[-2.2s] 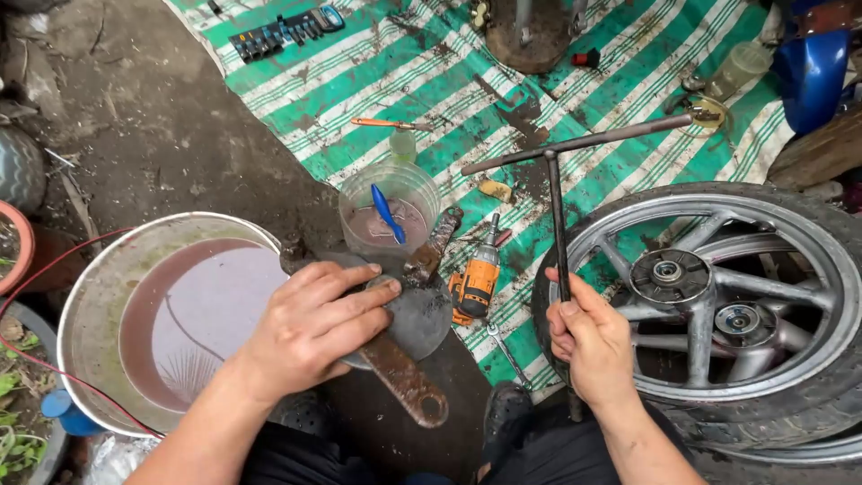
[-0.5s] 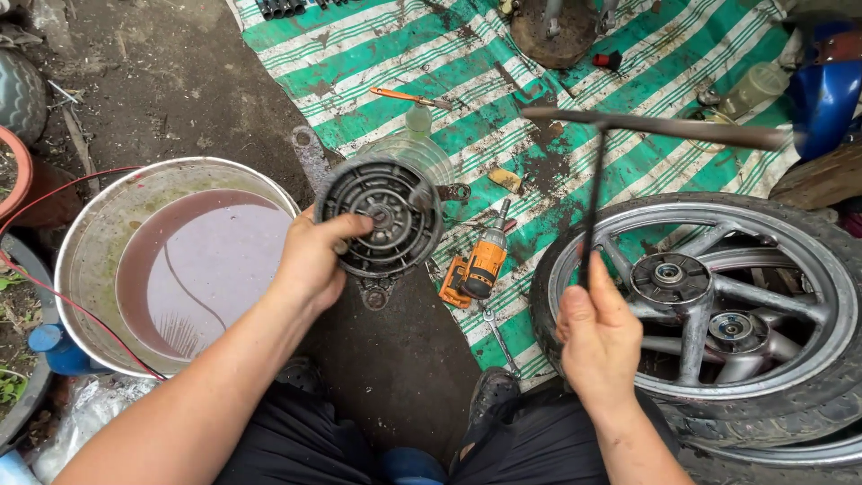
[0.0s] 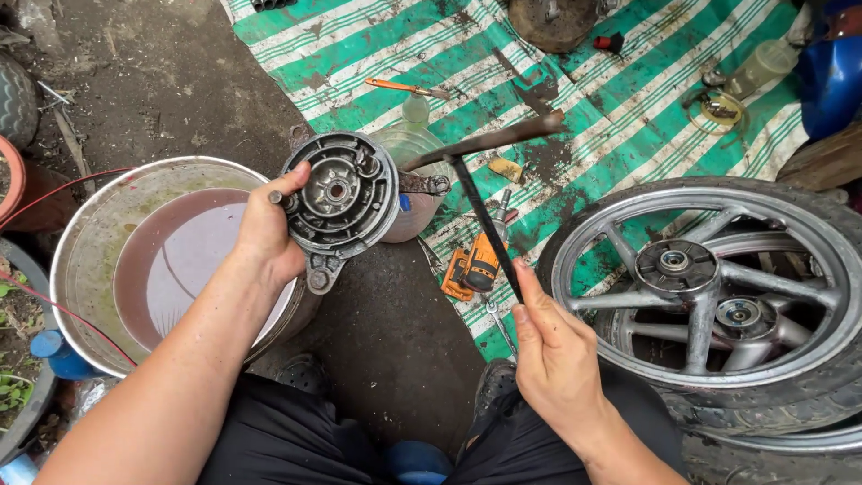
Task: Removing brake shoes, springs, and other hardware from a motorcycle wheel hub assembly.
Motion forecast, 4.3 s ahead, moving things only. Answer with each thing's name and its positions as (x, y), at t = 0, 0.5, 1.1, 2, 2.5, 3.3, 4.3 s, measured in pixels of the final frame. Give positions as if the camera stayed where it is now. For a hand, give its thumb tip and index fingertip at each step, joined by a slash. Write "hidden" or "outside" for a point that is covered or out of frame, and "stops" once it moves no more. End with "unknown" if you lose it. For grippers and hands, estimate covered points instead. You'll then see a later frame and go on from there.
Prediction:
round metal brake panel with rusty arms: (338, 194) (335, 189) (342, 194) (355, 193) (356, 191) (356, 194) (410, 256)
T-handle socket wrench: (493, 240) (491, 238) (547, 247) (566, 233) (629, 236) (545, 248) (630, 245)
left hand: (302, 168)/(330, 166) (295, 164)/(326, 162) (306, 171)/(333, 168) (320, 170)/(347, 168) (324, 170)/(349, 167) (324, 170)/(353, 168) (414, 302)/(413, 306)
right hand: (518, 313)/(516, 269) (518, 316)/(516, 269) (545, 327)/(562, 278) (546, 319)/(572, 272) (583, 330)/(627, 276) (530, 319)/(544, 278) (595, 304)/(609, 254)

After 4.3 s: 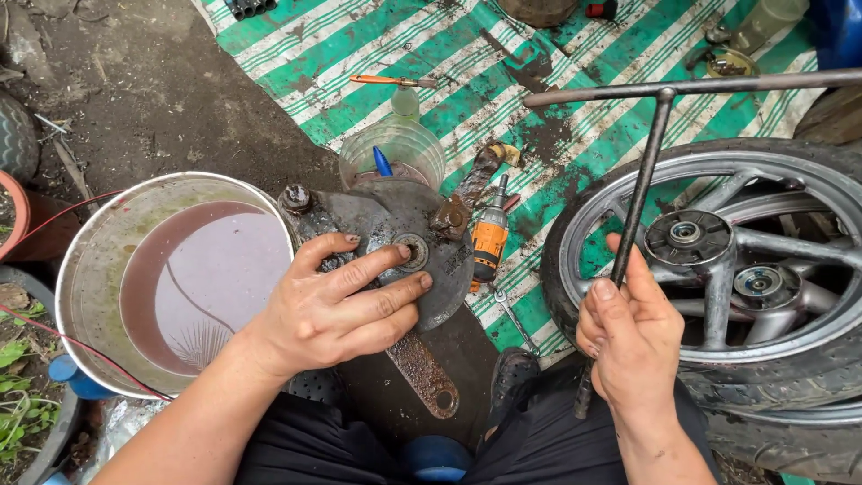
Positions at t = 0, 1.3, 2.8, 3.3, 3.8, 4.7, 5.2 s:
round metal brake panel with rusty arms: (401, 256) (348, 209) (333, 204) (339, 199) (337, 195) (340, 194) (347, 201)
T-handle socket wrench: (633, 222) (609, 235) (487, 236) (476, 229) (463, 235) (458, 230) (465, 245)
left hand: (409, 302)/(409, 307) (310, 208)/(307, 180) (283, 184)/(310, 176) (285, 180)/(317, 172) (286, 180)/(309, 173) (290, 170)/(311, 173) (298, 172)/(319, 176)
right hand: (601, 288)/(612, 234) (580, 312)/(593, 255) (506, 311)/(506, 265) (502, 306)/(499, 259) (487, 306)/(482, 262) (482, 295)/(477, 251) (486, 305)/(482, 264)

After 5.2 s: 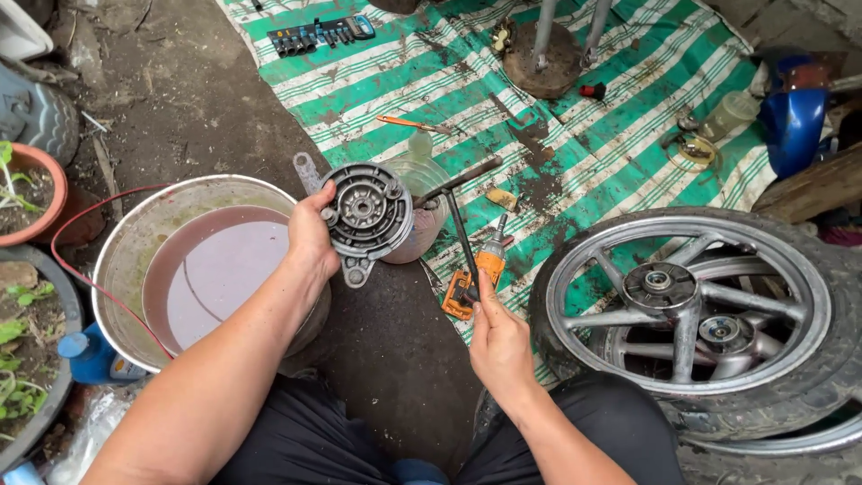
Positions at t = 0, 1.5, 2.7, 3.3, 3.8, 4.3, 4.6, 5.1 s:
round metal brake panel with rusty arms: (364, 210) (366, 211) (360, 238) (369, 260) (393, 250) (406, 235) (401, 235) (397, 231)
T-handle socket wrench: (467, 253) (514, 223) (478, 223) (500, 213) (533, 199) (530, 195) (534, 191) (513, 199)
left hand: (326, 179)/(342, 187) (328, 180)/(345, 190) (324, 224)/(347, 204) (356, 287)/(348, 242) (381, 286)/(380, 244) (369, 269)/(377, 220) (394, 245)/(369, 198) (367, 191)/(367, 204)
right hand: (481, 308)/(481, 271) (507, 290)/(524, 245) (454, 259)/(465, 258) (467, 258)/(477, 249) (483, 248)/(496, 237) (490, 244)/(502, 235) (484, 245)/(499, 236) (473, 251)/(487, 236)

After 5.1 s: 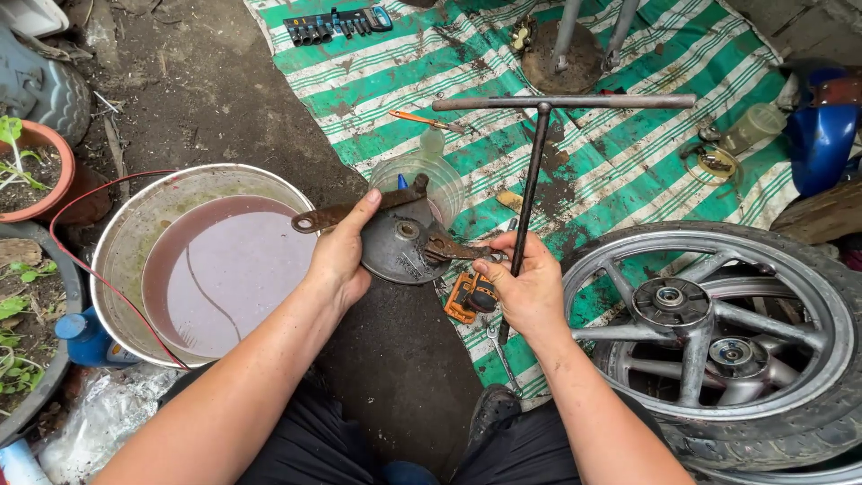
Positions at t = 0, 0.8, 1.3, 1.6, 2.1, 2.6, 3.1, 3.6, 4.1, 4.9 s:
round metal brake panel with rusty arms: (404, 237) (404, 218) (405, 221) (407, 224) (409, 220) (413, 220) (416, 225) (416, 230) (418, 242) (423, 254)
T-handle socket wrench: (527, 209) (516, 230) (510, 233) (511, 227) (519, 232) (523, 228) (520, 231) (521, 229) (514, 232) (510, 231)
left hand: (376, 195)/(374, 206) (352, 172)/(361, 157) (366, 174)/(378, 157) (378, 163)/(372, 170) (373, 167)/(374, 166) (386, 159)/(375, 162) (391, 170)/(385, 177) (408, 166)/(391, 181) (411, 189)/(395, 195) (423, 193)/(412, 203)

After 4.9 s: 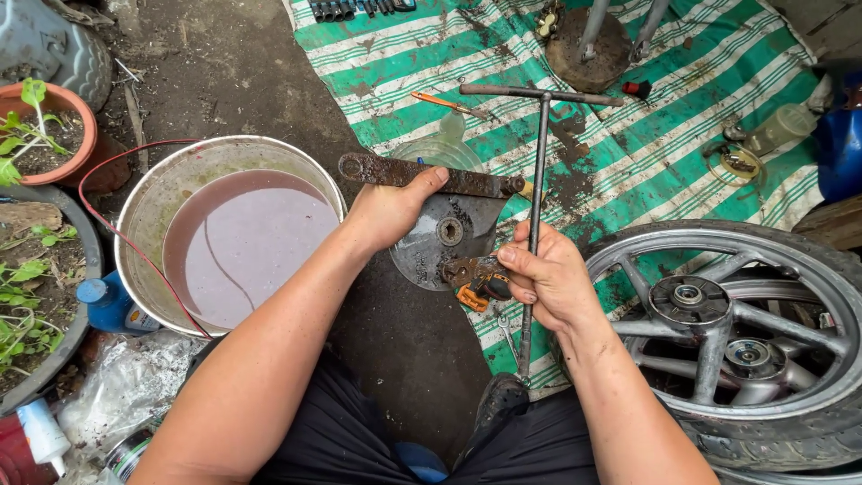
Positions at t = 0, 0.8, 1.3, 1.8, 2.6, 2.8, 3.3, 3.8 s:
round metal brake panel with rusty arms: (446, 234) (447, 235) (459, 232) (442, 219) (437, 213) (435, 212) (435, 210) (440, 215)
T-handle socket wrench: (535, 216) (529, 230) (537, 228) (531, 212) (534, 191) (542, 189) (543, 195) (549, 194)
left hand: (452, 171)/(436, 183) (427, 207)/(434, 193) (460, 190)/(430, 170) (470, 237)/(425, 197) (465, 237)/(423, 196) stops
right hand: (501, 251)/(518, 235) (519, 235)/(512, 231) (528, 228)/(520, 225) (513, 227)/(507, 216) (492, 244)/(509, 236) stops

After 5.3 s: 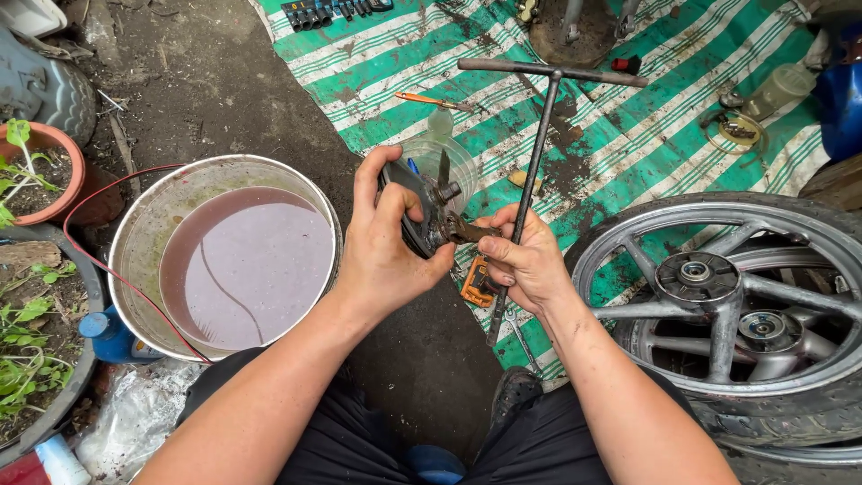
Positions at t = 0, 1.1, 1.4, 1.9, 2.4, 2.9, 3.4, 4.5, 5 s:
round metal brake panel with rusty arms: (418, 212) (433, 226) (432, 234) (430, 240) (437, 229) (439, 236) (432, 242) (438, 239) (436, 246)
T-handle socket wrench: (527, 193) (513, 206) (519, 204) (527, 196) (533, 217) (530, 212) (515, 214) (520, 208) (523, 217)
left hand: (449, 244)/(415, 216) (452, 271)/(436, 245) (450, 272)/(439, 238) (467, 287)/(433, 209) (480, 297)/(416, 152) (475, 289)/(432, 156) (470, 297)/(442, 173) (477, 296)/(444, 174) (466, 301)/(448, 194)
right hand: (482, 237)/(498, 224) (463, 285)/(513, 272) (462, 274)/(508, 270) (467, 257)/(514, 258) (490, 234)/(522, 245) (483, 244)/(523, 251) (472, 254)/(512, 250) (482, 251)/(520, 245) (494, 270)/(517, 256)

